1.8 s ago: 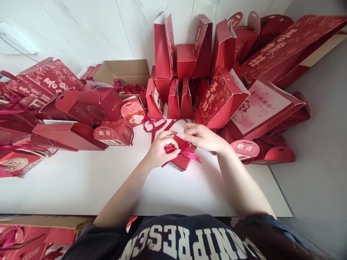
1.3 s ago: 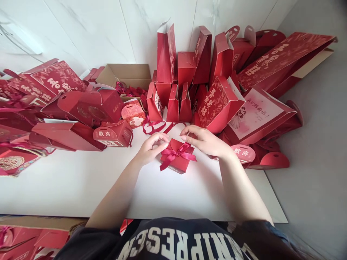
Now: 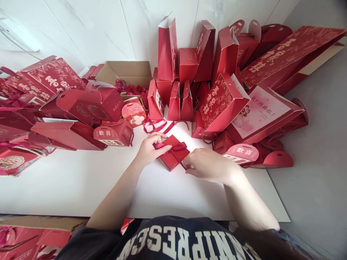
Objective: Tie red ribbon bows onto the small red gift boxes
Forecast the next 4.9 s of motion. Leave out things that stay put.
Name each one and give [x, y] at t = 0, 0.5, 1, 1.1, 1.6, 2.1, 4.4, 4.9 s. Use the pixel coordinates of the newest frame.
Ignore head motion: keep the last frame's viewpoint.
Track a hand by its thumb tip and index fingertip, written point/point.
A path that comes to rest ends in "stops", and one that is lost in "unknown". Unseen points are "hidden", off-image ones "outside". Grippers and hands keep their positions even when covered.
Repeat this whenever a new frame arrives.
small red gift box with ribbon bow: [173, 153] [172, 154] [173, 153] [172, 152] [171, 150] [173, 141] [171, 137] [171, 140]
left hand: [170, 146]/[156, 148] [156, 146]/[152, 158] [160, 157]/[159, 163] [160, 152]/[159, 159] [159, 162]/[155, 163] [171, 158]/[164, 139] [156, 132]/[168, 135] [156, 131]/[166, 135]
right hand: [190, 169]/[195, 174] [195, 154]/[191, 149] [192, 150]/[180, 141] [191, 154]/[175, 139] [189, 155]/[184, 148] [187, 143]/[192, 146] unknown

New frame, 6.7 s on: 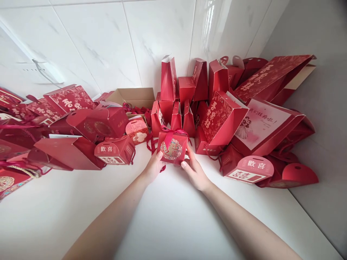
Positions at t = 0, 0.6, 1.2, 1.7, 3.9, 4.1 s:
small red gift box with ribbon bow: [173, 147] [172, 149] [178, 152] [178, 151] [184, 166] [180, 156]
left hand: [162, 151]/[172, 145] [154, 147]/[169, 143] [162, 157]/[171, 146] [168, 158]/[173, 146] [182, 170]/[174, 146] [179, 166]/[161, 140]
right hand: [181, 162]/[186, 143] [184, 160]/[185, 143] [185, 163]/[193, 140] [193, 158]/[190, 141] [195, 151]/[188, 154] [193, 153]/[187, 159]

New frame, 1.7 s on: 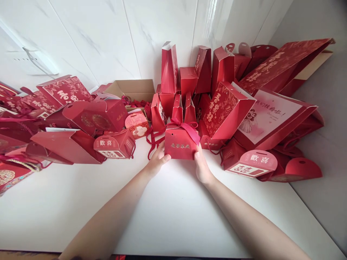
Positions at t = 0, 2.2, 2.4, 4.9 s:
small red gift box with ribbon bow: [181, 143] [186, 160] [182, 149] outside
small red gift box with rounded flaps: [38, 152] [38, 152] [38, 152] [31, 157]
left hand: [169, 152]/[173, 140] [182, 164]/[174, 140] [180, 160]/[161, 134] [47, 164]/[20, 149]
right hand: [194, 152]/[191, 135] [196, 145]/[189, 148] [194, 147]/[187, 153] [181, 160]/[181, 163]

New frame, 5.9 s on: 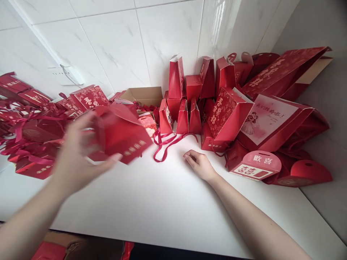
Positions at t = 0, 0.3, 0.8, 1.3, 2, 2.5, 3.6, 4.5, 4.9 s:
small red gift box with rounded flaps: [120, 134] [179, 170] stops
red satin ribbon: [163, 147] [163, 147] [164, 143] [176, 113] [187, 131] [178, 141] [189, 131] [192, 132] [201, 134]
left hand: [134, 160]/[115, 123] [171, 180]/[172, 148] [160, 151]/[159, 152] [178, 106]/[179, 113] [182, 132]/[185, 137] [184, 132]/[192, 123] [182, 136]/[181, 143] [190, 138]/[192, 129] [202, 137]/[196, 144]
right hand: [186, 156]/[185, 160] [201, 144]/[198, 147] [200, 144]/[193, 148] [193, 108]/[183, 110] [196, 128]/[200, 136] [183, 127]/[195, 138] [195, 116]/[211, 130] [196, 118]/[213, 131] [199, 123]/[213, 136]

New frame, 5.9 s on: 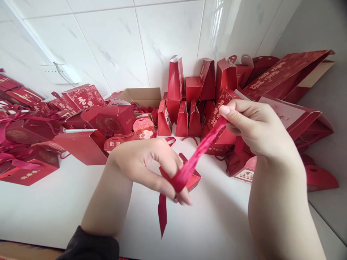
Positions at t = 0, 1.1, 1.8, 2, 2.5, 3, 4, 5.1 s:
red satin ribbon: [198, 154] [199, 161] [175, 141] [177, 136] [175, 140] [193, 154] [207, 163] [214, 175]
left hand: [173, 216]/[190, 193] [198, 201]/[198, 191] [191, 126]/[190, 136] [191, 119]/[186, 138] [192, 130]/[186, 145] [192, 149]/[183, 161] [187, 160]/[179, 166] [170, 170]/[171, 171]
right hand: [218, 108]/[234, 126] [197, 125]/[218, 139] [186, 139]/[174, 128] [189, 130]/[183, 139] [190, 133]/[189, 142] [196, 155]/[179, 136] [191, 142]/[192, 147] [200, 149]/[197, 150]

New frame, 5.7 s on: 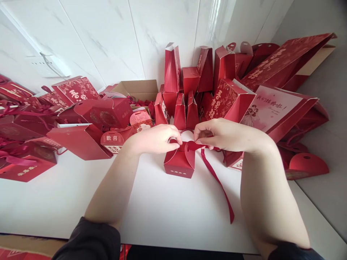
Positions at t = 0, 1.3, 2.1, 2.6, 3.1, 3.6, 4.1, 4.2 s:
red satin ribbon: [209, 165] [202, 162] [205, 164] [204, 164] [205, 164] [197, 159] [162, 135] [160, 134]
left hand: [177, 144]/[181, 147] [179, 142]/[179, 133] [175, 147]/[167, 150] [175, 146]/[175, 146] [173, 146]/[174, 147] [161, 129]/[160, 132] [121, 94]/[123, 100] [111, 89]/[115, 95]
right hand: [200, 143]/[198, 145] [182, 136]/[191, 141] [179, 146]/[190, 148] [178, 144]/[190, 147] [179, 144]/[189, 148] [183, 145]/[176, 144] [192, 146]/[209, 148] [192, 154]/[205, 151]

